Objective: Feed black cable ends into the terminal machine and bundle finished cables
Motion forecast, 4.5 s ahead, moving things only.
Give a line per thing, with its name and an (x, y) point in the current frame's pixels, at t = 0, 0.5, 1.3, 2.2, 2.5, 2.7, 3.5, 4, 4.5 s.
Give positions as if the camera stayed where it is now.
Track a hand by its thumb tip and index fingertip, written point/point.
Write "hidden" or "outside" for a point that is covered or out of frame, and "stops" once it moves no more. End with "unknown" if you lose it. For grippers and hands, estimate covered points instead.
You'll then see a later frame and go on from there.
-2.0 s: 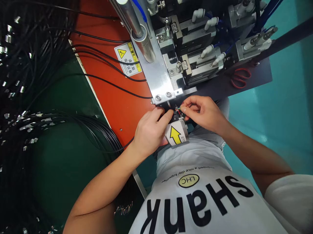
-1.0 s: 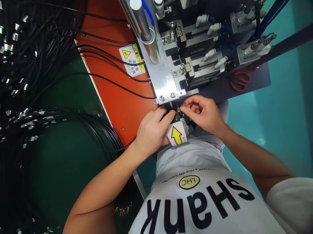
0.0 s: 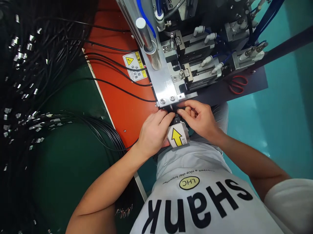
black cable with stripped ends: (120, 150) (119, 150) (120, 149) (119, 149) (128, 110) (125, 92) (117, 72) (118, 76) (118, 76)
left hand: (169, 124)/(175, 115) (170, 125)/(174, 116) (167, 122)/(173, 117) (163, 135)/(164, 120) (156, 136)/(161, 120) (152, 136)/(160, 120) (145, 131)/(145, 111) (105, 170)/(116, 166) (60, 158)/(73, 148)
right hand: (181, 110)/(180, 110) (181, 109)/(183, 112) (184, 111)/(185, 113) (180, 109)/(183, 114) (179, 110)/(184, 115) (181, 109)/(184, 115) (199, 122)/(197, 122) unknown

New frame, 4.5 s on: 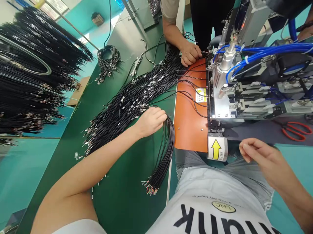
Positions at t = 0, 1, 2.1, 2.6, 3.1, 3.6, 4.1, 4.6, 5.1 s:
black cable with stripped ends: (165, 117) (169, 122) (188, 116) (186, 112) (189, 110) (188, 112) (188, 114) stops
left hand: (163, 121)/(167, 120) (195, 139)/(201, 137) (219, 134)/(219, 135) (218, 133)/(217, 134) (222, 133)/(223, 131) (222, 133)/(219, 133) (222, 132)/(219, 134) (223, 133)/(220, 135) (225, 135)/(221, 136)
right hand: (244, 144)/(241, 147) (214, 150)/(215, 135) (229, 136)/(225, 130) (226, 135)/(225, 129) (222, 133)/(223, 135) (222, 135)/(223, 138) (222, 136)/(222, 139) (227, 135)/(223, 131) (227, 133)/(226, 135)

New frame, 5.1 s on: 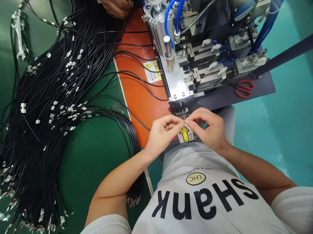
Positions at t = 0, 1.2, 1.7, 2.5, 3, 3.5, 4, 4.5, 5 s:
black cable with stripped ends: (133, 114) (136, 102) stops
left hand: (186, 124)/(183, 125) (174, 113)/(181, 110) (175, 114)/(182, 110) stops
right hand: (188, 121)/(187, 124) (189, 106)/(191, 109) (188, 105)/(191, 109) (189, 107)/(191, 109) (188, 105)/(189, 106) (189, 105)/(190, 107) (190, 105)/(190, 109) (190, 103)/(191, 109) (187, 105)/(191, 110)

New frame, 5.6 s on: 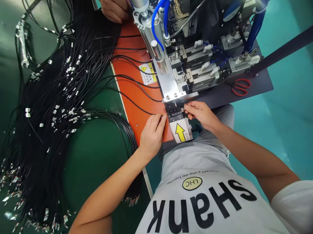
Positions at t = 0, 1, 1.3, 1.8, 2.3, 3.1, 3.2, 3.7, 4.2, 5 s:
black cable with stripped ends: (137, 106) (137, 96) stops
black cable with stripped ends: hidden hidden (118, 131) (13, 122) (97, 133) (128, 125) (128, 125) (128, 122) (129, 121) (130, 124)
left hand: (161, 127)/(168, 114) (116, 142)/(123, 139) (114, 137)/(122, 133) (71, 127)/(81, 119) (143, 129)/(140, 134) (179, 132)/(183, 129) (178, 131)/(183, 128) (177, 130)/(181, 126) (180, 129)/(181, 124) (179, 124)/(177, 124)
right hand: (183, 104)/(185, 110) (208, 115)/(206, 115) (208, 118)/(206, 117) unknown

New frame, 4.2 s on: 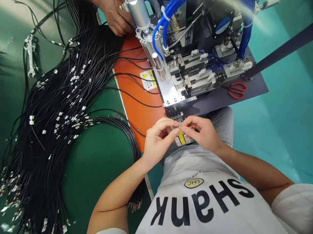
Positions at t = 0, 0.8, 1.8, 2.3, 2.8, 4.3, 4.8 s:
black cable with stripped ends: (132, 125) (133, 128) (132, 129) (134, 118) stops
left hand: (180, 131)/(181, 127) (180, 127)/(178, 127) (180, 128)/(178, 127) (171, 121)/(175, 119) (169, 118)/(175, 114) stops
right hand: (179, 131)/(183, 130) (182, 128)/(182, 127) (182, 124)/(182, 127) (184, 112)/(184, 115) (182, 109)/(183, 112) (181, 108)/(182, 110) (182, 108)/(184, 112)

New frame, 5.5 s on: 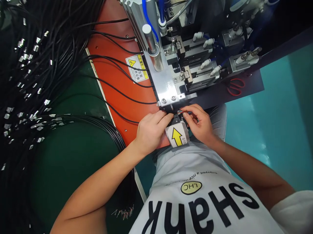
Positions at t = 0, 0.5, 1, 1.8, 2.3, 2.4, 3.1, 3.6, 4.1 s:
black cable with stripped ends: (120, 115) (123, 114) (125, 124) stops
black cable with stripped ends: hidden hidden hidden hidden (93, 178) (70, 196) (49, 209) (97, 170) (115, 172)
left hand: (167, 122)/(173, 116) (165, 124)/(173, 117) (128, 168)/(134, 166) (112, 176)/(119, 170) (82, 177)/(93, 173) (60, 185)/(77, 175) (143, 176)/(137, 180) (164, 174)/(164, 168) (179, 184)/(184, 178)
right hand: (185, 114)/(182, 110) (178, 108)/(182, 114) (191, 115)/(191, 119) (188, 153)/(190, 151) (186, 159)/(189, 159) (184, 163)/(187, 163) (161, 226)/(148, 225) (180, 169)/(174, 162) (189, 178)/(185, 177)

